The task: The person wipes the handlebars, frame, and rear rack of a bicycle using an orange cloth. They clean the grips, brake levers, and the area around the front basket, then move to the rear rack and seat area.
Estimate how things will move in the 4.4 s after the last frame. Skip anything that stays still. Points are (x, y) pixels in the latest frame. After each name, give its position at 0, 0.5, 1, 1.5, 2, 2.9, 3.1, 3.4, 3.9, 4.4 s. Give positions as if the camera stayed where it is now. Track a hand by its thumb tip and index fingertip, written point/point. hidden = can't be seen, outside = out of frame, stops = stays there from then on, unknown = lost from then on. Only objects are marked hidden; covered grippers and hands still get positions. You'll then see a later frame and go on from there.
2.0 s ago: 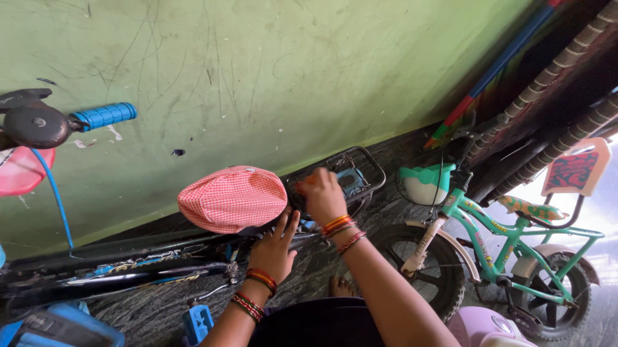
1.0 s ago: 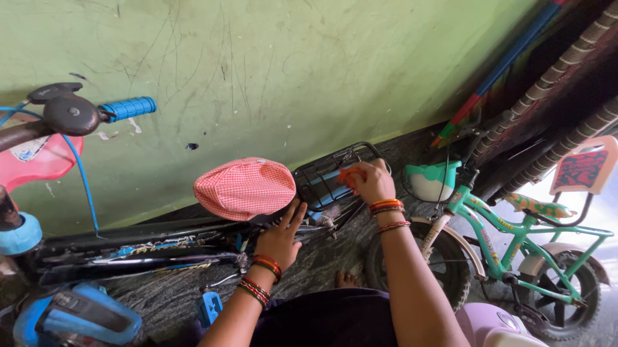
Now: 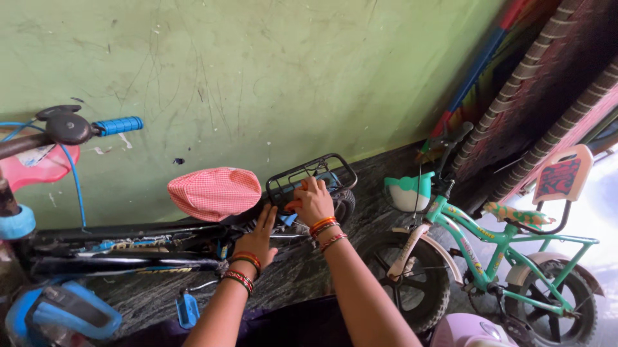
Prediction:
orange cloth: (296, 200) (318, 189) (276, 187) (268, 190) (281, 198) (336, 175) (291, 181) (325, 171) (335, 193) (315, 188)
left hand: (277, 251)/(273, 205) (276, 255)/(271, 208) (275, 246)/(270, 215) (267, 237)/(257, 220) (266, 238)/(257, 217) (279, 244)/(281, 214) (279, 243)/(281, 213) (277, 247)/(281, 214) (279, 250)/(280, 209) (265, 240)/(273, 208)
right hand: (290, 207)/(296, 200) (323, 195)/(319, 187) (275, 203)/(270, 180) (255, 225)/(250, 199) (284, 202)/(279, 188) (336, 181)/(335, 168) (292, 200)/(286, 187) (325, 173)/(321, 163) (333, 190)/(351, 186) (323, 190)/(324, 179)

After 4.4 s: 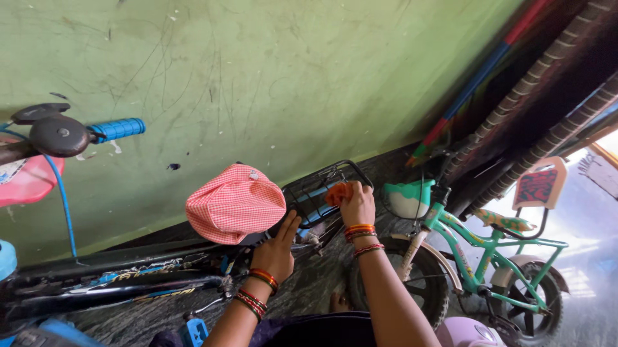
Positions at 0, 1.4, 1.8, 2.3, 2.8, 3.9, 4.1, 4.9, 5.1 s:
orange cloth: (338, 194) (338, 181) (328, 196) (330, 188) (368, 186) (298, 260) (296, 255) (297, 237) (302, 238)
left hand: (285, 251)/(295, 216) (293, 252)/(300, 218) (293, 253)/(300, 219) (296, 255)/(298, 220) (298, 253)/(304, 216) (285, 268)/(280, 263) (271, 265)/(273, 264) (296, 247)/(291, 234) (301, 248)/(288, 229)
right hand: (346, 196)/(349, 184) (346, 188)/(342, 173) (335, 197)/(327, 196) (330, 206)/(326, 191) (364, 193)/(373, 179) (292, 220)/(286, 230) (309, 213)/(297, 220) (331, 227)/(326, 208) (326, 236)/(324, 212)

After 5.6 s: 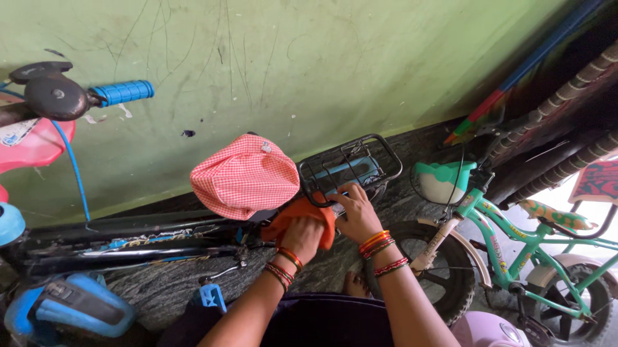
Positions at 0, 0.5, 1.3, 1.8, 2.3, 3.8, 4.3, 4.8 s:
orange cloth: (303, 216) (310, 212) (303, 218) (301, 217) (304, 216) (233, 261) (128, 251) (134, 234)
left hand: (317, 232)/(318, 223) (315, 222)/(317, 205) (293, 227)/(277, 214) (292, 236)/(277, 217) (285, 222)/(283, 205) (232, 252)/(220, 218) (49, 246)/(59, 247) (66, 237)/(66, 237)
right hand: (341, 217)/(330, 196) (347, 216)/(331, 197) (339, 209)/(327, 200) (334, 204)/(326, 198) (337, 205)/(327, 197) (247, 245)/(254, 254) (159, 243)/(161, 220) (123, 242)/(130, 217)

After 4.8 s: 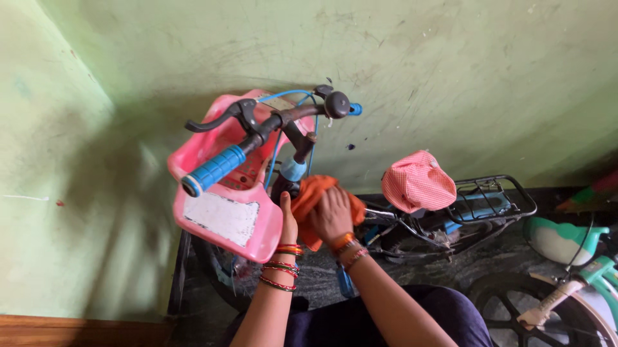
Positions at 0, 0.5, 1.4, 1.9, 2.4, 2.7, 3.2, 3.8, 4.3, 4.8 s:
orange cloth: (322, 205) (331, 206) (341, 216) (344, 218) (343, 218) (344, 221) (320, 207) (322, 203) (319, 235) (234, 231)
pink basket lid with white patch: (227, 221) (227, 221) (227, 221) (227, 221) (227, 221) (227, 221) (227, 221) (227, 221) (239, 214) (126, 223)
left hand: (283, 195)/(271, 196) (284, 187)/(279, 180) (315, 200)/(285, 178) (309, 194)/(276, 172) (308, 197)/(277, 176) (300, 222)/(280, 212) (305, 215)/(278, 212) (301, 219)/(299, 223) (228, 230)/(248, 215) (189, 230)/(199, 214)
right hand: (313, 209)/(323, 193) (297, 198)/(309, 184) (331, 219)/(346, 198) (351, 223)/(366, 198) (352, 224)/(367, 198) (353, 224)/(370, 198) (310, 227)/(309, 203) (306, 229)/(309, 204) (316, 254)/(304, 237) (203, 253)/(190, 228)

